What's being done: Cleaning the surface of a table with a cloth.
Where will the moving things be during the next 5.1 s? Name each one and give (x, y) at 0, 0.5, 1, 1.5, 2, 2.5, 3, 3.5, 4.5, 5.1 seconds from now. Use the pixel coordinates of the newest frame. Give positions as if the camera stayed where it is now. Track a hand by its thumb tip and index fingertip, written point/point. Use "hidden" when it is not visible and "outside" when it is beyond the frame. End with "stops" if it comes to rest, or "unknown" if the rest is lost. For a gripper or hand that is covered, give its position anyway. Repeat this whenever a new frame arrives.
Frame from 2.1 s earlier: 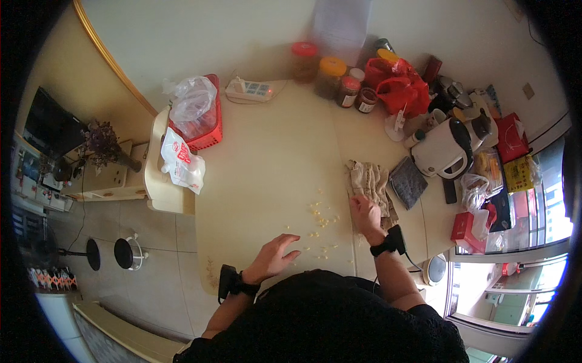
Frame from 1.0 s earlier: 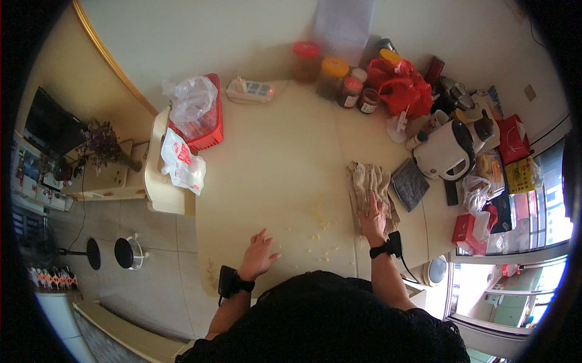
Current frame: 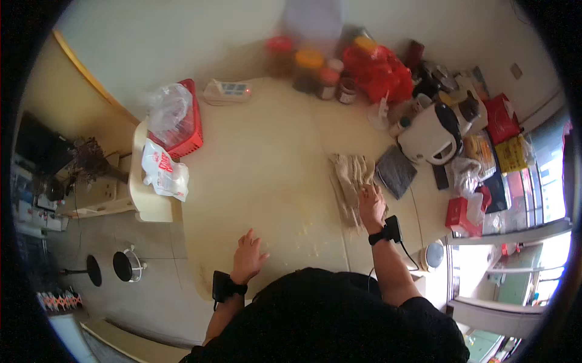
beige cleaning cloth: (355, 183) (354, 178) (355, 179) (358, 187) (375, 209) (406, 221) (384, 225) (354, 162) (319, 159) (330, 147)
left hand: (265, 252)/(256, 235) (268, 251)/(260, 236) (268, 251)/(260, 235) (270, 250)/(261, 233) (269, 250)/(261, 232) (268, 251)/(260, 233) (266, 252)/(260, 233) (259, 250)/(244, 226) (261, 251)/(244, 227) unknown
right hand: (361, 192)/(365, 185) (345, 178)/(353, 158) (351, 178)/(352, 162) (349, 193)/(359, 172) (372, 211)/(374, 195) (407, 218)/(420, 210) (380, 228)/(392, 215) (352, 164)/(356, 147) (313, 169)/(301, 158) (334, 144)/(321, 132)

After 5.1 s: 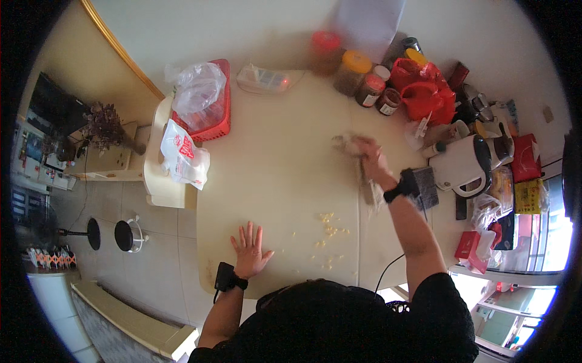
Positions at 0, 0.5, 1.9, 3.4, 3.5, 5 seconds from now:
beige cleaning cloth: (361, 162) (313, 118) (292, 122) (283, 155) (277, 161) (261, 124)
right hand: (365, 159)/(355, 144) (310, 129)/(306, 114) (282, 129)/(283, 114) (279, 161)/(274, 143) (273, 170)/(264, 152) (257, 131)/(248, 115)

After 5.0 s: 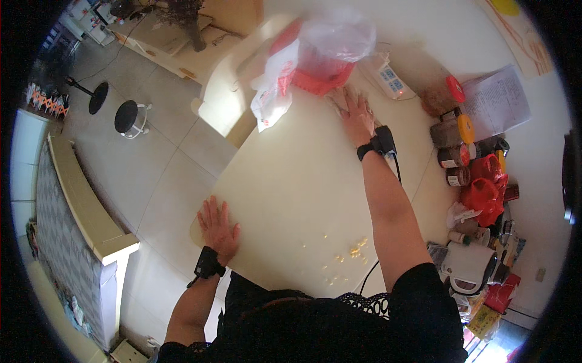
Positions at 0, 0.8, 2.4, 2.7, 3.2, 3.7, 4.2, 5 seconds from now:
beige cleaning cloth: (353, 109) (326, 124) (240, 218) (260, 236) (339, 235) (365, 229) (379, 262) (327, 260)
yellow food crumbs: (353, 252) (353, 252) (353, 252) (353, 252) (343, 281) (331, 270) (336, 285) (336, 285)
left hand: (235, 226)/(223, 203) (241, 220)/(228, 198) (184, 251)/(181, 240) (181, 244)/(178, 233) (204, 246)/(202, 235) (238, 254)/(241, 246) (252, 245)/(257, 234) (251, 242)/(258, 232)
right hand: (344, 113)/(347, 92) (323, 132)/(317, 111) (212, 235)/(204, 231) (234, 259)/(226, 255) (325, 244)/(323, 244) (354, 232)/(345, 217) (377, 265)/(385, 250) (331, 255)/(345, 241)

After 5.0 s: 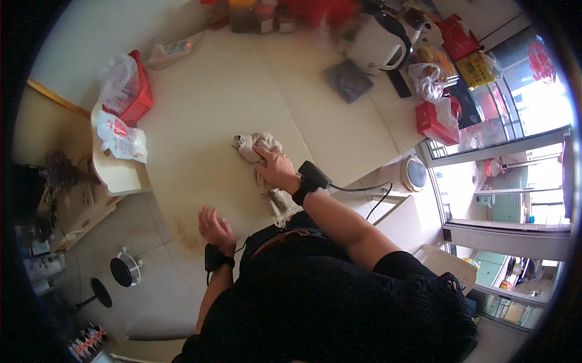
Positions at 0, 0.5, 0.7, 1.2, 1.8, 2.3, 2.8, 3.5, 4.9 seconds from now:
beige cleaning cloth: (267, 168) (383, 131) (379, 111) (375, 108) (362, 146) (377, 103) (323, 150) (266, 119) (262, 229)
dark gray folded cloth: (348, 81) (348, 81) (348, 81) (348, 79) (330, 65) stops
left hand: (222, 220)/(214, 209) (218, 222)/(206, 212) (215, 228)/(203, 216) (217, 224)/(202, 215) (214, 224)/(200, 214) (216, 228)/(203, 216) (217, 230)/(205, 214) (221, 229)/(209, 214) (264, 232)/(270, 221)
right hand: (262, 162)/(261, 145) (381, 127)/(392, 118) (374, 108)/(383, 99) (374, 105)/(379, 94) (360, 151)/(360, 136) (368, 96)/(378, 88) (320, 158)/(316, 142) (263, 125)/(253, 114) (272, 240)/(255, 237)

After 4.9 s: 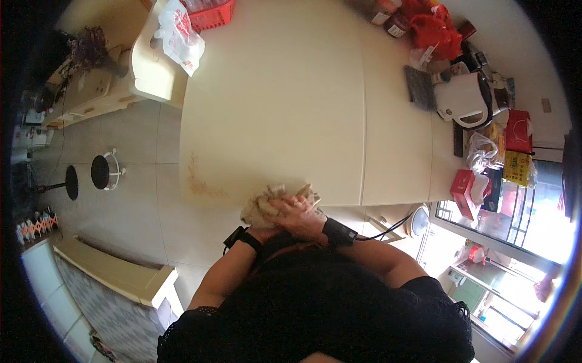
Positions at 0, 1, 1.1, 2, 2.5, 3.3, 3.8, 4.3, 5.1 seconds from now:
beige cleaning cloth: (280, 205) (208, 182) (214, 185) (393, 135) (292, 131) (430, 139) (407, 140) (419, 174) (435, 160)
left hand: (276, 207)/(286, 199) (219, 235)/(227, 245) (215, 234)/(223, 243) (206, 192)/(217, 207) (208, 193)/(217, 208) (197, 198)/(208, 209) (202, 193)/(211, 209) (198, 192)/(208, 208) (188, 202)/(199, 216)
right hand: (283, 220)/(269, 210) (208, 184)/(196, 169) (210, 190)/(196, 177) (388, 124)/(402, 120) (284, 138)/(281, 117) (425, 135)/(432, 125) (401, 134)/(408, 124) (416, 173)/(419, 164) (433, 158)/(441, 149)

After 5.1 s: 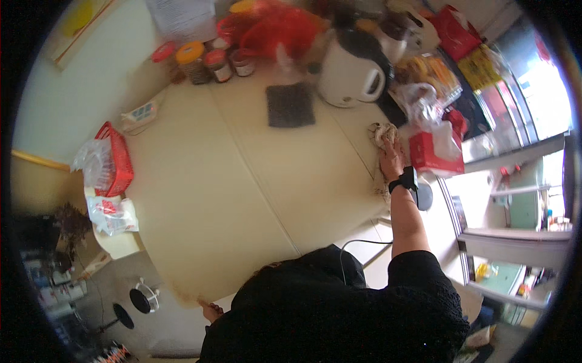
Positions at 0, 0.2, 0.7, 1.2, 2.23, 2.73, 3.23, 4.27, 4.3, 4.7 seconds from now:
beige cleaning cloth: (386, 152) (406, 176) (294, 213) (346, 187) (310, 184) (291, 182) (317, 186) (318, 191) (319, 192) (321, 187)
red tissue box: (436, 153) (446, 171) (382, 214) (382, 214) (379, 197) (379, 198) (450, 189) (437, 162) stops
left hand: (197, 300)/(210, 307) (196, 288)/(209, 298) (192, 286)/(204, 295) (212, 282)/(218, 294) (295, 185)/(292, 180) (291, 196)/(289, 206) (326, 194)/(319, 199) (330, 201)/(323, 208) (331, 201)/(324, 209) (334, 197)/(327, 205)
right hand: (382, 151)/(385, 137) (398, 173)/(405, 160) (281, 214)/(279, 200) (338, 189)/(342, 175) (365, 202)/(382, 203) (377, 206)/(374, 205) (458, 211)/(446, 190) (379, 114)/(391, 104) stops

